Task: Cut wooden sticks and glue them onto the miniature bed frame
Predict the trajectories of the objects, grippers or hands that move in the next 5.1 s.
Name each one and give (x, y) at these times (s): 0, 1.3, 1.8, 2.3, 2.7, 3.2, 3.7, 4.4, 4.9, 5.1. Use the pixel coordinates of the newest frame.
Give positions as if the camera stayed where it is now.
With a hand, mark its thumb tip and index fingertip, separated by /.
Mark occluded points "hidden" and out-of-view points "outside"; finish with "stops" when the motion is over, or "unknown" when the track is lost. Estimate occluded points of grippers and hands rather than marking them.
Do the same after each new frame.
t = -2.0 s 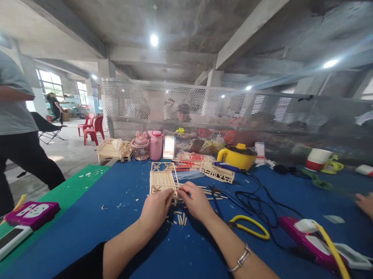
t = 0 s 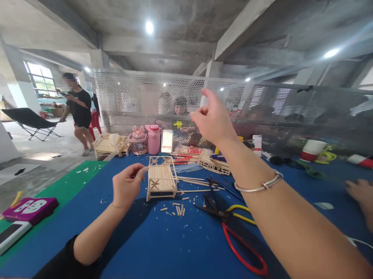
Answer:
left hand: (147, 167)/(145, 168) (143, 167)/(141, 170) (140, 169)/(143, 166) (144, 167)/(139, 159) (166, 200)/(138, 175) (173, 218)/(149, 197) (173, 209)/(161, 195) (172, 195)/(165, 197) (173, 199)/(174, 196) (181, 208)/(167, 208)
right hand: (195, 116)/(198, 93) (234, 213)/(232, 214) (217, 193)/(224, 200) (201, 193)/(204, 199) (172, 190)/(165, 184) (170, 200)/(174, 210) (177, 211)/(178, 218) (228, 210)/(231, 216) (196, 199)/(196, 205) (189, 193)/(189, 197)

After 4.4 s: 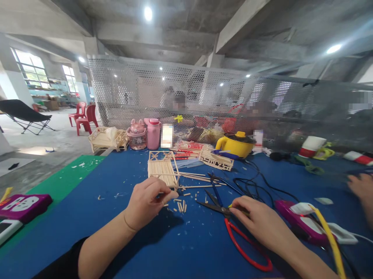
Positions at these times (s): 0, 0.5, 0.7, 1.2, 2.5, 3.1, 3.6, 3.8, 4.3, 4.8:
short wooden stick: hidden hidden hidden hidden (183, 188) (189, 199) (190, 196) (189, 197) (190, 200) (193, 203)
left hand: (175, 193)/(168, 194) (176, 196)/(177, 193) (185, 207)/(169, 206) (186, 224)/(168, 216) (180, 211)/(182, 215) (190, 199)/(192, 206) (197, 197)/(195, 201) (197, 202)/(194, 199) (197, 202)/(195, 206) (198, 204)/(198, 210)
right hand: (232, 206)/(234, 213) (198, 196)/(199, 201) (191, 189)/(191, 194) (179, 217)/(181, 223) (186, 193)/(186, 195) (188, 199)/(197, 203) (226, 208)/(230, 208) (232, 208)/(232, 206) (233, 188)/(236, 190) (239, 174)/(239, 176)

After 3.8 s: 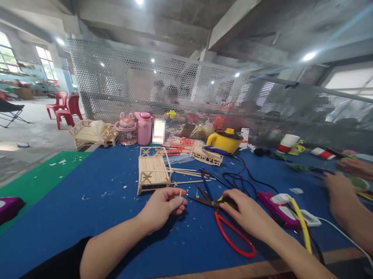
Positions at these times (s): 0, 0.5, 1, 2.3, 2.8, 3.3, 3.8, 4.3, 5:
blue-handled cutting pliers: (209, 179) (209, 179) (215, 177) (218, 203) (210, 211) (212, 216) (203, 214) (218, 203) (212, 207)
short wooden stick: (181, 193) (182, 195) (185, 199) (188, 195) (189, 201) (189, 202) (186, 195) (196, 202) (194, 210)
left hand: (190, 197)/(186, 195) (190, 198)/(187, 201) (191, 200)/(190, 205) (197, 198)/(194, 202) (195, 203)/(191, 214) (193, 208)/(192, 213) (189, 194)/(190, 214) (193, 200)/(195, 204) (191, 214)/(198, 190)
right hand: (221, 201)/(222, 199) (222, 182)/(225, 183) (228, 168)/(229, 170) (220, 217)/(205, 189) (222, 230)/(201, 197) (213, 233)/(192, 204) (204, 232)/(192, 229) (219, 237)/(201, 210) (220, 242)/(194, 213)

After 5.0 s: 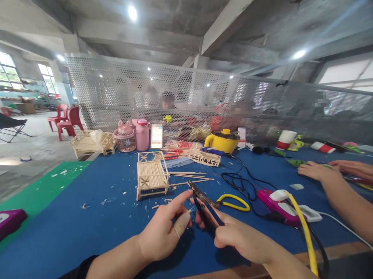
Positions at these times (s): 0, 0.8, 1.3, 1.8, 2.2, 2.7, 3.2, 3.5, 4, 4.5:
blue-handled cutting pliers: (204, 205) (213, 183) (192, 191) (210, 181) (209, 181) (203, 188) (199, 204) (199, 209) (197, 212) (199, 216)
short wooden stick: (191, 211) (185, 199) (186, 207) (192, 198) (191, 200) (187, 204) (179, 192) (179, 193) (180, 196) (174, 189)
left hand: (188, 215)/(193, 191) (189, 200)/(185, 203) (194, 210)/(186, 211) (189, 203)/(179, 208) (189, 204)/(186, 202) (190, 203)/(188, 216) (178, 190)/(180, 204) (179, 193)/(180, 207) (179, 196)/(180, 209) (173, 191)/(176, 203)
right hand: (216, 241)/(191, 214) (204, 198)/(199, 193) (186, 199)/(184, 197) (194, 188)/(195, 184) (193, 189)/(194, 186) (188, 196)/(189, 192) (195, 216)/(188, 202) (197, 221)/(189, 201) (193, 222)/(186, 204) (201, 226)/(189, 229)

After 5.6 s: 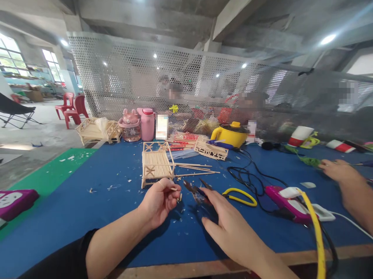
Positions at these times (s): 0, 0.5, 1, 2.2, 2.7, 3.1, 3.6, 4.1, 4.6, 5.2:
red and yellow handled scissors: (224, 195) (224, 195) (224, 195) (224, 195) (224, 195) (224, 195) (229, 208) (223, 215) (198, 214) (195, 215)
blue-handled cutting pliers: (202, 201) (201, 198) (200, 201) (198, 188) (205, 180) (213, 168) (211, 176) stops
short wooden stick: (174, 189) (182, 184) (182, 190) (189, 195) (190, 195) (185, 189) (184, 185) (180, 180) (184, 185) (185, 186)
left hand: (174, 184)/(177, 186) (185, 184)/(185, 181) (185, 183)/(181, 193) (184, 181)/(186, 199) (189, 193)/(188, 207) (186, 186)/(187, 198) (185, 182)/(186, 195) (179, 178)/(182, 191) (183, 184)/(185, 201) (183, 186)/(184, 204)
right hand: (206, 214)/(199, 188) (212, 210)/(206, 181) (218, 208)/(208, 181) (192, 194)/(193, 189) (198, 185)/(198, 178) (211, 173)/(215, 164) (254, 230)/(236, 200) (216, 224)/(204, 207) (206, 234)/(188, 208) (200, 230)/(185, 208)

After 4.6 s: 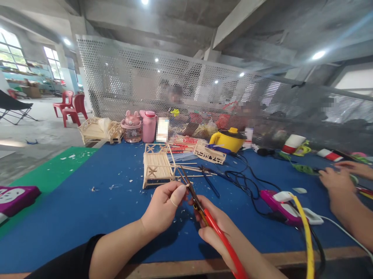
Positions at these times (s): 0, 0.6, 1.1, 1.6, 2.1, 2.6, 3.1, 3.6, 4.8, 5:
red and yellow handled scissors: (202, 211) (198, 212) (208, 209) (213, 201) (212, 191) (216, 195) (222, 210) (211, 200) stops
short wooden stick: (186, 185) (187, 186) (185, 184) (192, 193) (192, 197) (187, 189) (201, 217) (190, 196) (213, 209) (207, 193)
left hand: (186, 184)/(187, 200) (186, 186)/(186, 203) (183, 184)/(185, 199) (191, 194)/(191, 206) (197, 204)/(199, 196) (189, 189)/(188, 204) (203, 219)/(204, 224) (194, 195)/(190, 209) (144, 167)/(141, 157) (148, 169)/(148, 161)
right hand: (206, 232)/(189, 207) (200, 228)/(187, 208) (209, 225)/(193, 201) (199, 201)/(196, 195) (196, 193)/(198, 178) (208, 198)/(204, 189) (223, 217)/(220, 204) (189, 194)/(185, 197) (215, 207)/(214, 209) (207, 190)/(208, 194)

